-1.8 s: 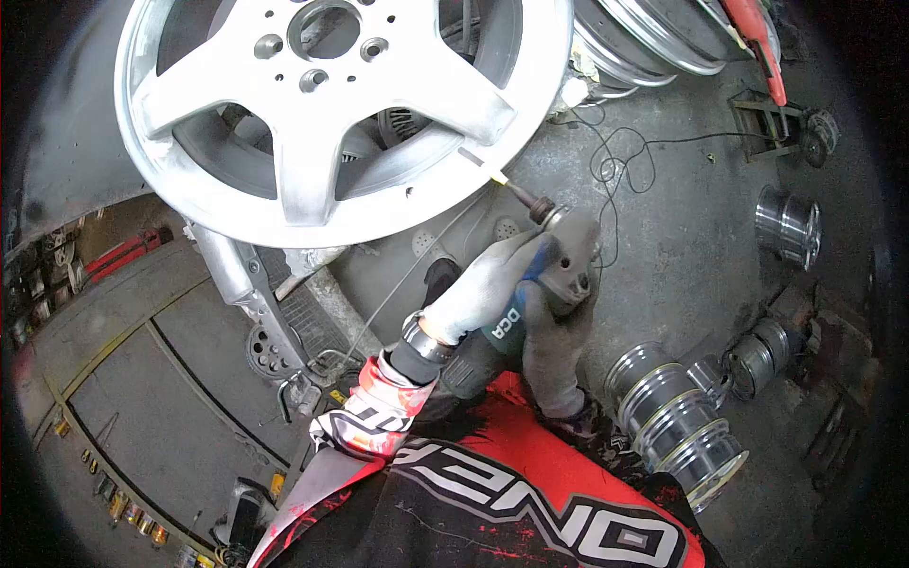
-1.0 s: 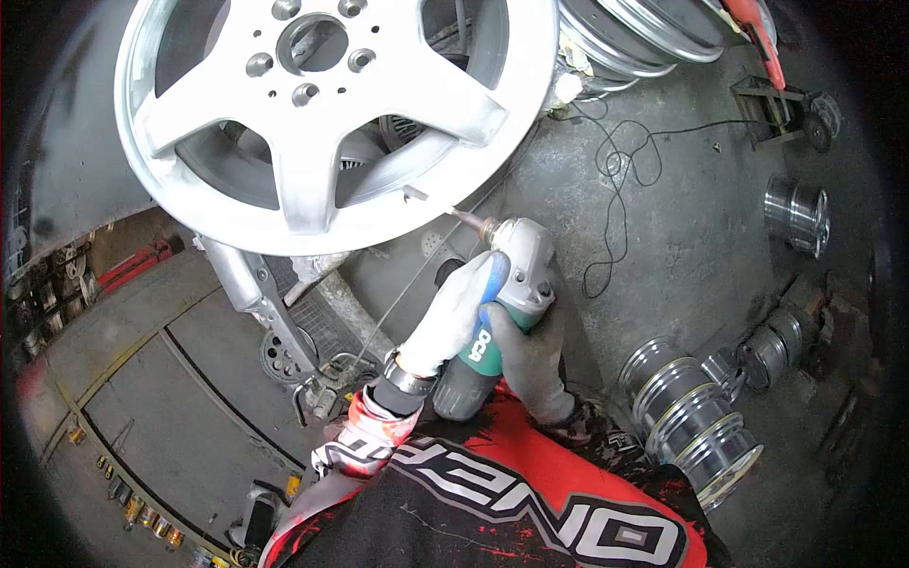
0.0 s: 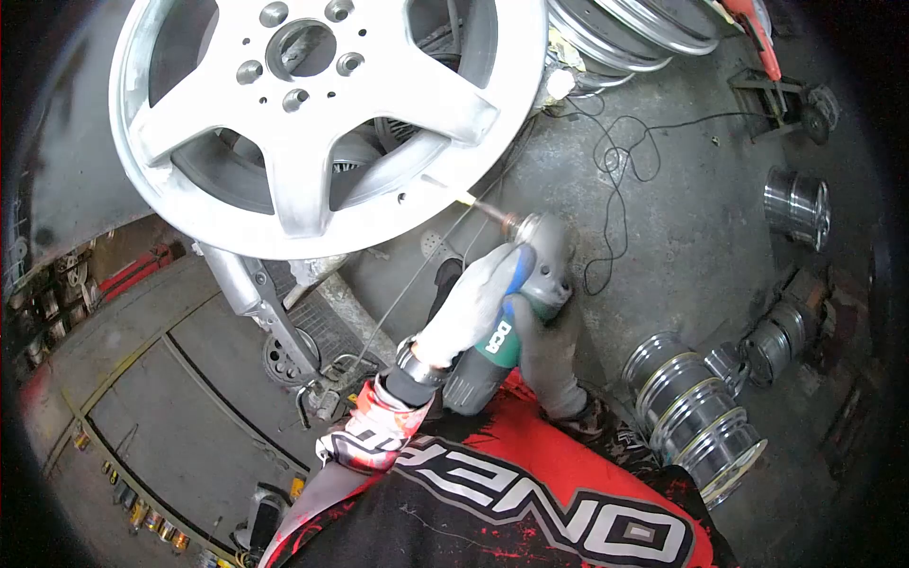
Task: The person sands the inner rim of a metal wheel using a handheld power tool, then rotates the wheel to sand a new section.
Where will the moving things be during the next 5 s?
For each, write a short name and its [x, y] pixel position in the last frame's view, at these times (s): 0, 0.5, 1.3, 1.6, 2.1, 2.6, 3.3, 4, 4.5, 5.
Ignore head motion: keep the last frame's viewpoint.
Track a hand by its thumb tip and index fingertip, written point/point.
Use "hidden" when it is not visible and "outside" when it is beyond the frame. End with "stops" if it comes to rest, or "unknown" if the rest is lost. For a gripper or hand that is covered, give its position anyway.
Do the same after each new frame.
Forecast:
green and silver angle grinder with sanding bit: [513, 311] [503, 315] [525, 304] [497, 322] [510, 313] [531, 306] [531, 312] [521, 314] [518, 322] [515, 323]
left hand: [522, 288]/[531, 249] [503, 266]/[521, 263] [525, 268]/[535, 253] [495, 283]/[513, 272] [515, 273]/[534, 262] [534, 283]/[544, 246] [535, 282]/[552, 245] [522, 300]/[536, 264] [524, 291]/[530, 270] [511, 302]/[519, 276]
right hand: [496, 303]/[533, 259] [490, 310]/[533, 270] [507, 298]/[562, 259] [478, 326]/[533, 272] [491, 314]/[547, 274] [513, 297]/[565, 257] [528, 294]/[569, 255] [508, 309]/[559, 270] [503, 321]/[551, 278] [499, 327]/[552, 279]

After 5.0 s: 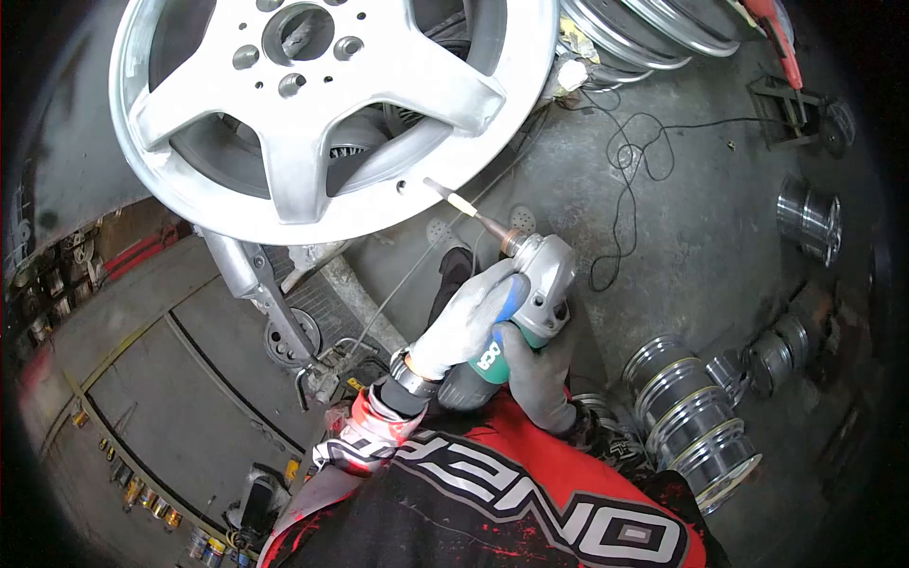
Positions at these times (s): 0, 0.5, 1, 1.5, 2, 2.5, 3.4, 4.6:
green and silver angle grinder with sanding bit: [511, 321] [518, 313] [533, 303] [532, 299] [526, 301] [509, 306] [503, 303] [495, 303]
left hand: [509, 299]/[519, 272] [529, 288]/[535, 263] [545, 273]/[557, 245] [536, 278]/[548, 245] [532, 275]/[540, 242] [509, 275]/[519, 247] [513, 268]/[523, 238] [494, 282]/[525, 236]
right hand: [494, 324]/[553, 277] [507, 311]/[567, 267] [524, 296]/[573, 250] [514, 299]/[569, 254] [512, 297]/[569, 251] [492, 304]/[547, 252] [495, 294]/[537, 250] [493, 282]/[544, 242]

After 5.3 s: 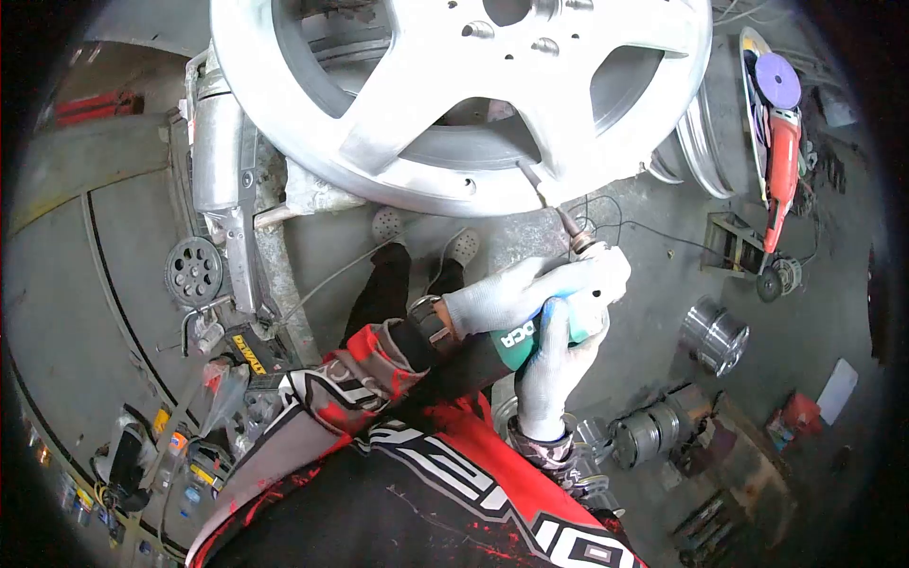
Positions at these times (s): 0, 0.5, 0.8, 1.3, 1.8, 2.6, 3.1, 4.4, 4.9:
green and silver angle grinder with sanding bit: [543, 321] [542, 321] [533, 323] [518, 327] [513, 326] [509, 330] [512, 335] [547, 331] [502, 337]
left hand: [560, 309]/[589, 265] [555, 305]/[578, 269] [563, 298]/[591, 267] [558, 273]/[583, 272] [538, 308]/[559, 270] [537, 311]/[561, 277] [546, 320]/[562, 291] [578, 316]/[594, 292] [536, 299]/[531, 294]
right hand: [548, 304]/[589, 286] [546, 301]/[591, 285] [540, 300]/[586, 281] [527, 303]/[568, 283] [519, 310]/[553, 287] [515, 316]/[543, 293] [520, 319]/[556, 298] [555, 318]/[581, 298] [499, 331]/[524, 305]

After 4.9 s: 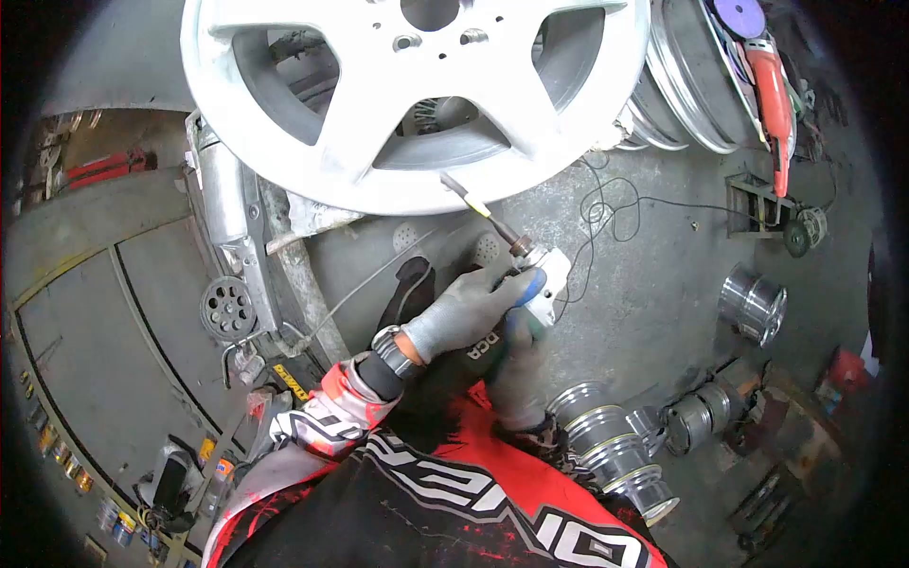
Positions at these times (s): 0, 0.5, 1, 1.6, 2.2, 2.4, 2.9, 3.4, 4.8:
green and silver angle grinder with sanding bit: [503, 324] [514, 322] [520, 317] [520, 311] [528, 318] [510, 326] [522, 326] [548, 320] [708, 346]
left hand: [526, 279]/[526, 278] [543, 269]/[541, 269] [542, 272]/[543, 264] [537, 290]/[558, 259] [552, 282]/[558, 262] [535, 287]/[527, 288] [552, 295]/[554, 282] [561, 294]/[577, 269] [655, 381]/[657, 315]
right hand: [498, 318]/[524, 290] [516, 313]/[529, 291] [521, 309]/[547, 283] [535, 293]/[554, 274] [534, 302]/[556, 283] [519, 310]/[534, 284] [530, 308]/[558, 283] [554, 304]/[578, 283] [720, 382]/[727, 291]

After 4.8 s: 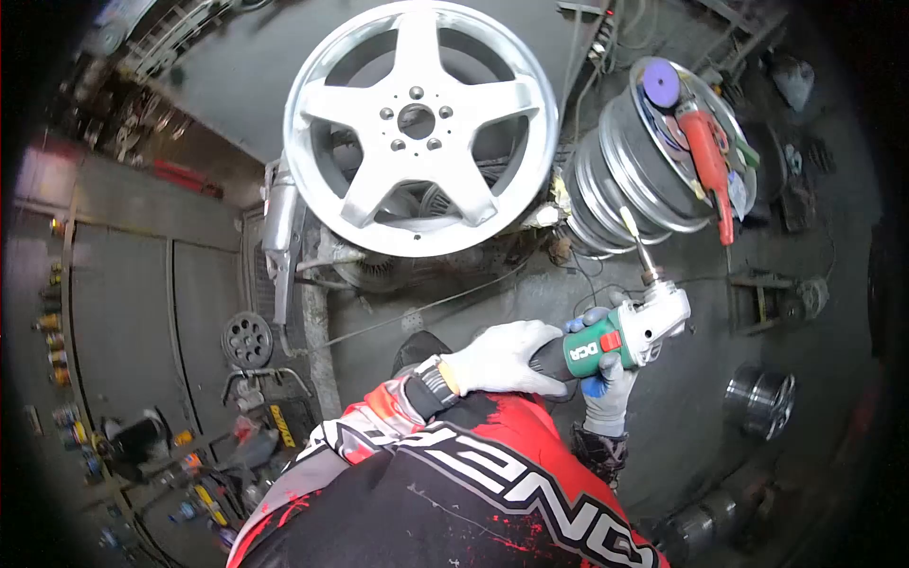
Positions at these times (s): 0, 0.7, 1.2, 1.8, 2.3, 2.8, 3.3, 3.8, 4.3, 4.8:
green and silver angle grinder with sanding bit: [604, 345] [633, 351] [587, 330] [569, 312] [574, 321] [569, 322] [596, 320] [480, 349] [395, 352] [399, 330]
silver five-spoke alloy wheel: [416, 122] [416, 122] [426, 126] [431, 129] [433, 136] [431, 141] [415, 125] stops
left hand: [556, 384]/[559, 330] [301, 185]/[288, 181] [330, 70]/[318, 65] [330, 63]/[322, 65] [317, 86]/[303, 94] [288, 124]/[279, 137] [461, 301]/[467, 295] [447, 314]/[486, 305] [377, 285]/[437, 325] [390, 271]/[435, 306]
right hand: [603, 360]/[615, 293] [631, 332]/[653, 315] [589, 304]/[622, 305] [566, 293]/[600, 292] [575, 298]/[602, 298] [560, 306]/[599, 295] [567, 330]/[592, 301] [442, 368]/[494, 311] [375, 362]/[408, 322] [383, 335]/[418, 308]

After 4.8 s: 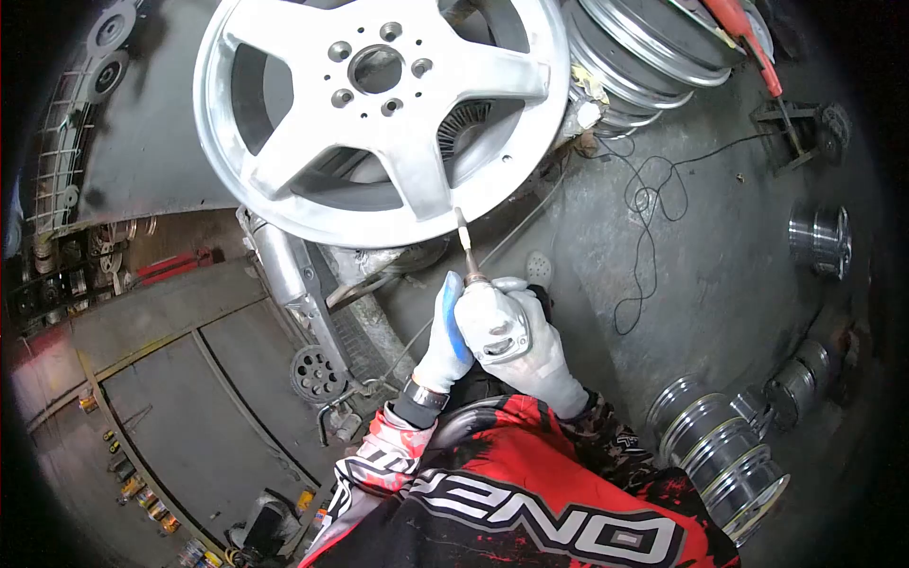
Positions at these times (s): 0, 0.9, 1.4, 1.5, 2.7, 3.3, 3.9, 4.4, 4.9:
green and silver angle grinder with sanding bit: [490, 331] [483, 318] [481, 328] [482, 314] [493, 293] [485, 308] stops
left hand: [447, 267]/[519, 282] [433, 263]/[506, 268] [432, 274]/[502, 280] [432, 260]/[502, 268] [433, 250]/[506, 242] [429, 265]/[500, 257] [427, 268]/[492, 263] [430, 257]/[498, 249] [431, 258]/[504, 254]
right hand: [472, 342]/[499, 293] [471, 329]/[493, 278] [469, 335]/[488, 291] [472, 315]/[490, 276] [489, 309]/[499, 264] [477, 324]/[494, 274] [478, 320]/[495, 274] [487, 314]/[501, 266] [482, 314]/[497, 265]

